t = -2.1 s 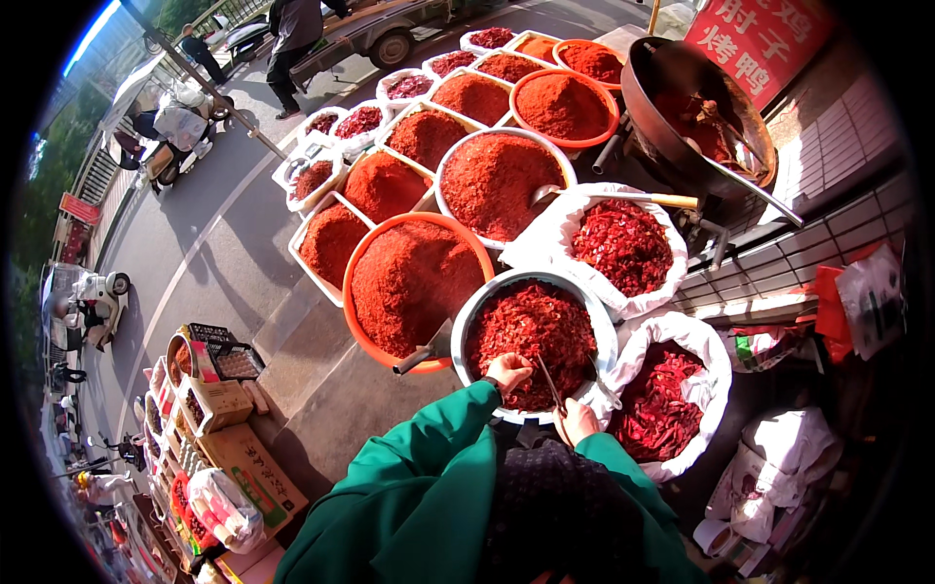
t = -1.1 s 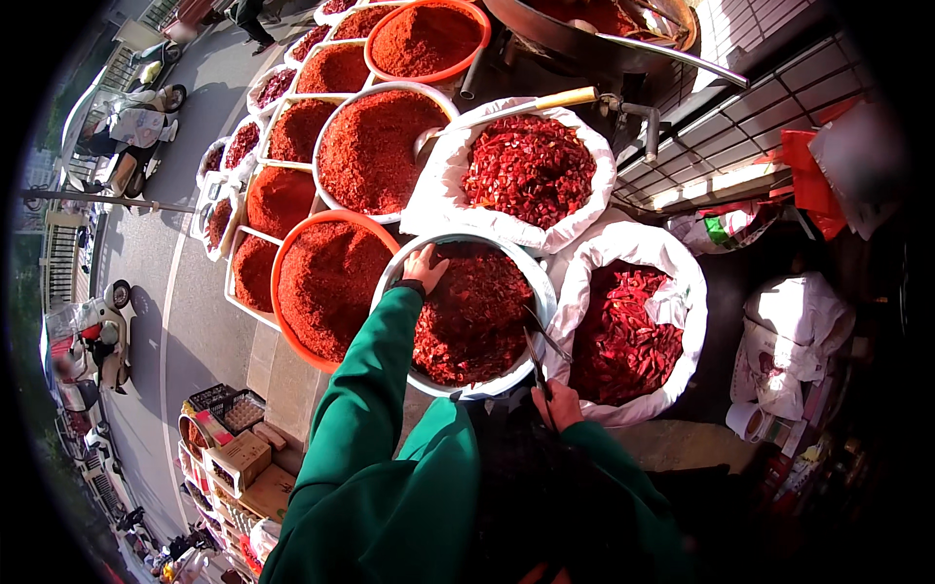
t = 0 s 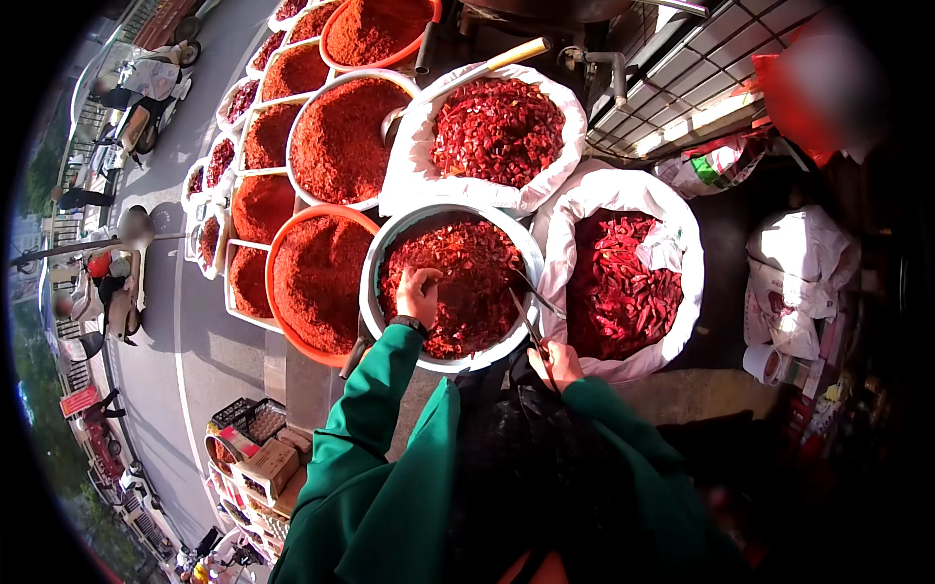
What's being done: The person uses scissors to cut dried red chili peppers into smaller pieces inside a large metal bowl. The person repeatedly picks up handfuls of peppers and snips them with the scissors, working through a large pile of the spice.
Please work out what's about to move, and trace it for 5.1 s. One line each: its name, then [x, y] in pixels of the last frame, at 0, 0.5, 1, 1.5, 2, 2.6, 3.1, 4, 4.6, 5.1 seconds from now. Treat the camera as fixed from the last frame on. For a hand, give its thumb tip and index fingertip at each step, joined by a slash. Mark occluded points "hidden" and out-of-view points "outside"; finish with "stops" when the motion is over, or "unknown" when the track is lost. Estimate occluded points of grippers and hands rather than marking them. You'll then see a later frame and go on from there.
metal scissors: [536, 340] [527, 337] [519, 337] [517, 340] [486, 336] [482, 337] [482, 337] [514, 325] [506, 334] [479, 335]
handful of dried red chili pieces: [428, 286] [425, 300] [423, 311] [423, 311] [448, 323] [447, 328] [450, 327] [426, 311] [411, 300] [446, 323]
left hand: [432, 283]/[438, 276] [432, 308]/[421, 281] [430, 314]/[419, 294] [427, 309]/[425, 305] [450, 320]/[447, 321] [451, 326]/[448, 327] [450, 325]/[448, 324] [401, 287]/[385, 273] [411, 295]/[413, 292] [451, 323]/[453, 327]
right hand: [532, 351]/[542, 357] [524, 353]/[535, 356] [518, 356]/[531, 358] [517, 357]/[529, 358] [490, 351]/[504, 342] [490, 347]/[501, 341] [486, 351]/[498, 341] [518, 343]/[530, 344] [510, 350]/[522, 349] [488, 351]/[501, 342]

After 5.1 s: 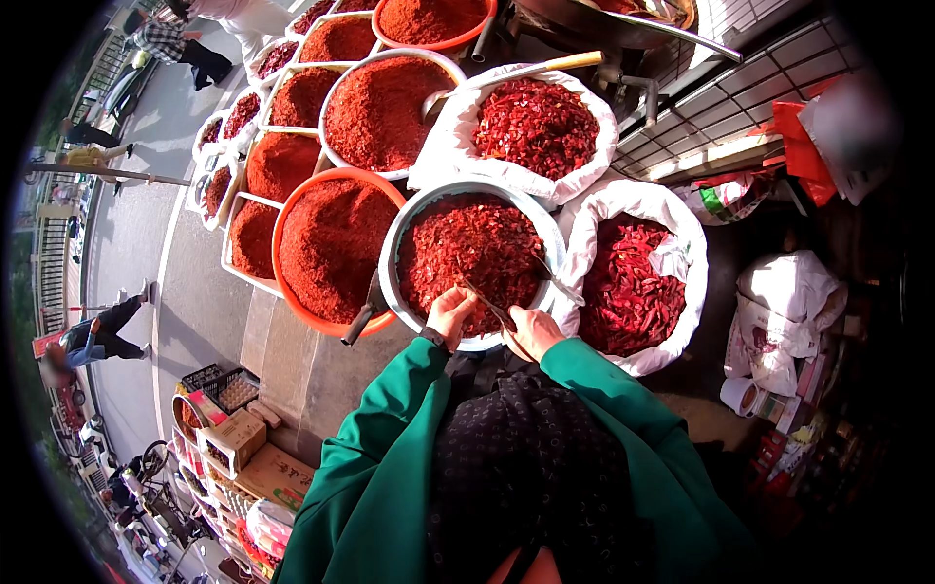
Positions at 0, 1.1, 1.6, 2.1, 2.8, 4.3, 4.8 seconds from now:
metal scissors: [498, 312] [543, 320] [501, 304] [544, 300] [526, 308] [498, 315] [535, 304]
handful of dried red chili pieces: [467, 295] hidden hidden hidden hidden [463, 298] [480, 322]
left hand: [473, 296]/[475, 300] [470, 319]/[451, 319] [470, 290]/[460, 278] [428, 310]/[403, 289] [452, 271]/[433, 259] [473, 300]/[466, 300] [488, 315]/[484, 316]
right hand: [506, 328]/[518, 322] [532, 328]/[540, 346] [492, 307]/[501, 329] [532, 306]/[538, 320] [517, 317]/[526, 333] [506, 327]/[517, 323] [529, 318]/[538, 325]

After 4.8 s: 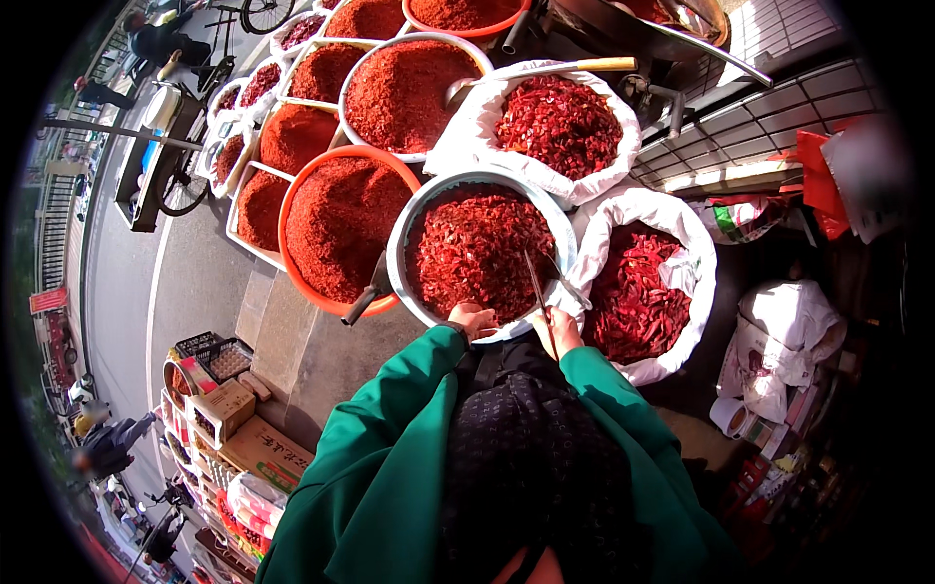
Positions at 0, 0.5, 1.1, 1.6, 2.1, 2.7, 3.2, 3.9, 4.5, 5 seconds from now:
metal scissors: [542, 302] [549, 304] [512, 316] [511, 316] [574, 307] [590, 319] [563, 321] [537, 309] [513, 304] [529, 301]
handful of dried red chili pieces: [484, 314] [487, 294] [480, 297] [470, 288] hidden hidden [460, 235] [442, 251] [474, 270] [458, 258]
left hand: [493, 308]/[488, 309] [485, 289]/[488, 283] [486, 298]/[485, 297] [471, 285]/[466, 276] [529, 279]/[549, 257] [516, 244]/[517, 226] [465, 242]/[473, 227] [446, 254]/[445, 242] [461, 262]/[470, 256] [453, 261]/[461, 242]
right hand: [535, 316]/[543, 323] [540, 323]/[547, 330] [516, 328]/[529, 321] [515, 326]/[527, 324] [566, 325]/[570, 332] [582, 333]/[585, 337] [555, 332]/[558, 338] [529, 326]/[535, 329] [518, 320]/[530, 316] [527, 313]/[539, 316]

